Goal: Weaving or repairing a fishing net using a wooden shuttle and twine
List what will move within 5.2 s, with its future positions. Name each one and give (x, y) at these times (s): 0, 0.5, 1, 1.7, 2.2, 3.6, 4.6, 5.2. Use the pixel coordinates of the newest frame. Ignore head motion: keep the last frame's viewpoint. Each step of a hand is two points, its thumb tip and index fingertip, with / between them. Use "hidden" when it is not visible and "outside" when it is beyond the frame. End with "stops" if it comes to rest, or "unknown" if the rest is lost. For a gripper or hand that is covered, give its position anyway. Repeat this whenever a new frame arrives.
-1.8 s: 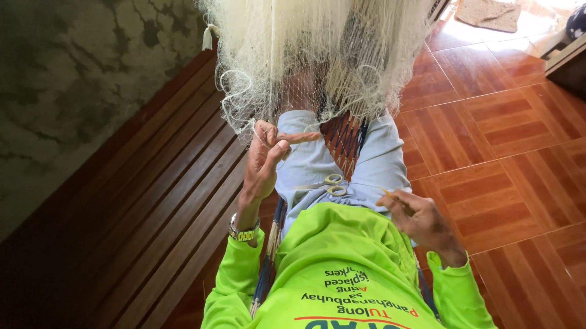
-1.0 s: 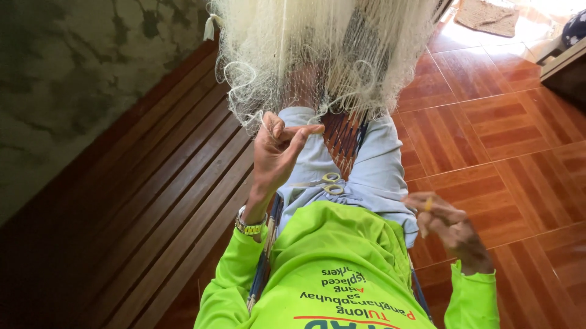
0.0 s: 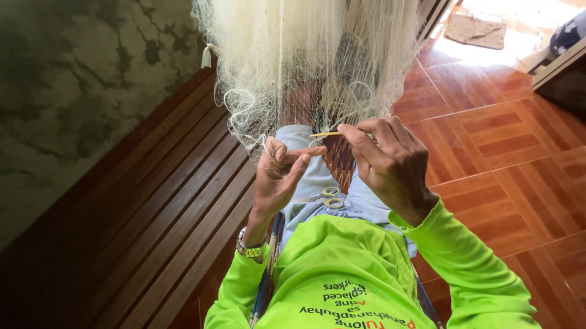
yellow wooden netting shuttle: (330, 134) (320, 141) (312, 150) (311, 174) (302, 176) (392, 178) (395, 259) (420, 260)
white fishing net: (308, 66) (304, 71) (304, 72) (310, 74) (310, 76) (316, 76) (309, 82) (311, 83)
left hand: (307, 155)/(287, 159) (299, 158)/(288, 160) (293, 160)/(286, 160) (294, 166)/(290, 162) (296, 161)/(297, 164) (294, 152)/(286, 156) (297, 163)/(276, 155) (298, 159)/(276, 151)
right hand: (355, 133)/(343, 130) (346, 136)/(335, 136) (337, 143)/(331, 144) (316, 163)/(310, 162) (300, 178)/(297, 167) (380, 196)/(381, 176) (389, 269)/(383, 275) (421, 275)/(414, 283)

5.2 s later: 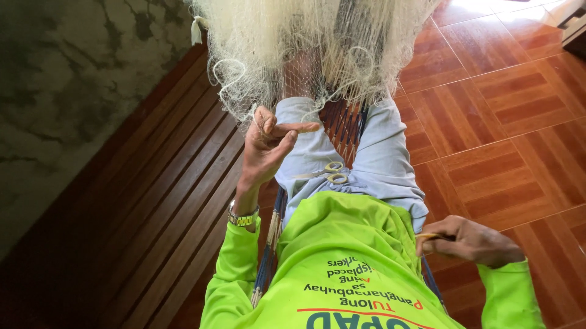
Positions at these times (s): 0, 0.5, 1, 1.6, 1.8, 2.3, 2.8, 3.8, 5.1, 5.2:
yellow wooden netting shuttle: (428, 236) (447, 214) (424, 223) (466, 176) (487, 152) (327, 122) (325, 117) (311, 132) (372, 158) (365, 166)
left hand: (297, 137)/(273, 128) (303, 134)/(276, 127) (307, 136)/(277, 129) (304, 138)/(279, 130) (301, 137)/(276, 127) (292, 136)/(271, 133) (283, 134)/(268, 135) (289, 129)/(278, 136) (278, 121)/(275, 128) (279, 123)/(271, 128)
right hand: (428, 251)/(422, 258) (444, 229)/(435, 237) (421, 238)/(414, 243) (418, 217)/(411, 218) (468, 157)/(458, 140) (344, 126)/(337, 120) (349, 119)/(336, 115) (334, 120)/(328, 124) (368, 166)/(359, 166) (346, 174)/(345, 159)

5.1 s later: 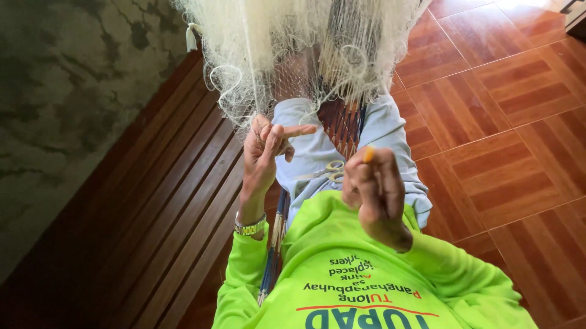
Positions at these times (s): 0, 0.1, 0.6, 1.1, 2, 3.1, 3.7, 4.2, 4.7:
yellow wooden netting shuttle: (368, 157) (362, 166) (330, 243) (328, 260) (308, 266) (305, 265) (305, 264) (308, 266) (391, 238)
left hand: (273, 125)/(271, 132) (275, 127)/(268, 132) (288, 135)/(265, 133) (288, 133)/(264, 132) (280, 128)/(265, 129) (266, 126)/(269, 137) (262, 127)/(276, 126) (258, 127)/(268, 131) (247, 124)/(255, 134)
right hand: (365, 165)/(355, 166) (344, 175)/(341, 159) (323, 234)/(308, 231) (333, 258)/(311, 256) (315, 263)/(308, 266) (315, 262)/(303, 264) (315, 262)/(303, 265) (316, 263)/(306, 265) (371, 246)/(357, 248)

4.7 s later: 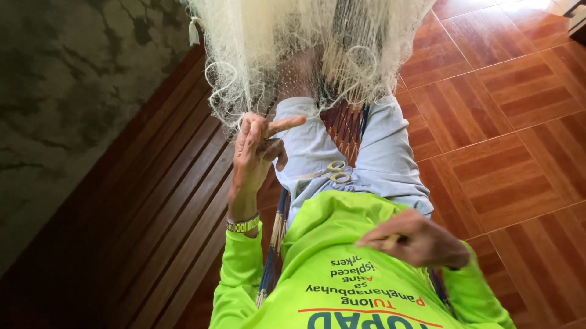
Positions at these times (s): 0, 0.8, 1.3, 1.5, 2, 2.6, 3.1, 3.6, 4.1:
yellow wooden netting shuttle: (394, 239) (425, 314) (411, 171) (448, 130) (388, 122) (336, 115) (345, 123) stops
left hand: (251, 123)/(259, 133) (285, 142)/(259, 137) (247, 148)/(253, 137) (252, 153)/(255, 139) (260, 127)/(261, 125) (279, 132)/(282, 141) (274, 141)/(279, 140) (260, 135)/(266, 131) (275, 140)/(279, 138)
right hand: (373, 246)/(360, 248) (399, 319)/outside (397, 176)/(384, 183) (424, 133)/(413, 138) (404, 178)/(417, 185) (330, 122)/(310, 114) (329, 131)/(321, 127) stops

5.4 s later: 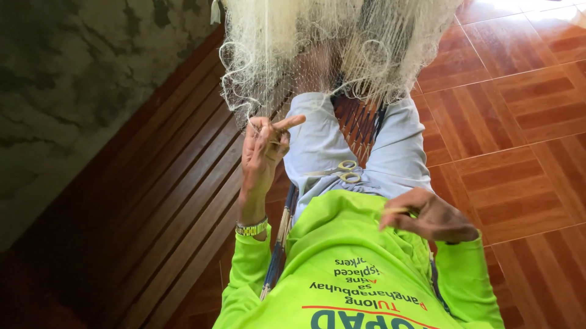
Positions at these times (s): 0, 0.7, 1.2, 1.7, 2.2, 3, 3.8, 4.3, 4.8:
yellow wooden netting shuttle: (397, 211) hidden hidden (346, 164) (321, 148) (323, 146) (314, 153) (314, 171) (443, 191)
left hand: (265, 127)/(266, 131) (261, 133)/(266, 131) (263, 133)/(272, 134) (268, 134)/(274, 137) (268, 133)/(274, 134) (270, 133)/(276, 135) (287, 136)/(291, 138) (293, 138)/(296, 138) (274, 129)/(279, 129)
right hand: (384, 220)/(395, 232) (407, 204)/(395, 208) (401, 172)/(395, 176) (353, 169)/(343, 162) (336, 152)/(322, 145) (341, 151)/(325, 144) (327, 156)/(328, 140) (319, 163)/(306, 156) (434, 212)/(405, 206)

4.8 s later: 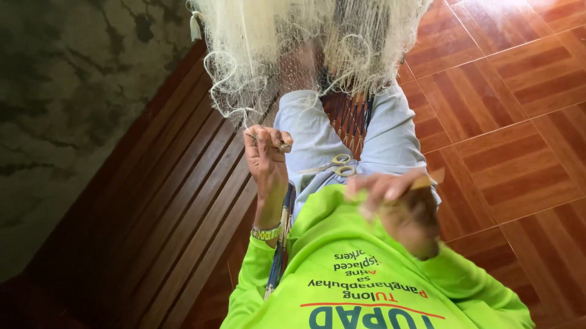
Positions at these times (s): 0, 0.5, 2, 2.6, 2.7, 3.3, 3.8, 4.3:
yellow wooden netting shuttle: (426, 181) (361, 211) hidden (306, 143) (304, 144) (296, 150) (314, 190) (326, 199)
left hand: (259, 134)/(263, 133) (273, 137)/(276, 134) (269, 137)/(274, 138) (270, 140)/(274, 140) (272, 140)/(275, 140) (289, 140)/(291, 142) (290, 133)/(292, 136) (276, 133)/(280, 135)
right hand: (419, 204)/(390, 200) (350, 216)/(338, 213) (398, 129)/(383, 139) (322, 149)/(313, 142) (318, 149)/(307, 141) (292, 166)/(303, 142) (304, 197)/(301, 195) (331, 189)/(313, 195)

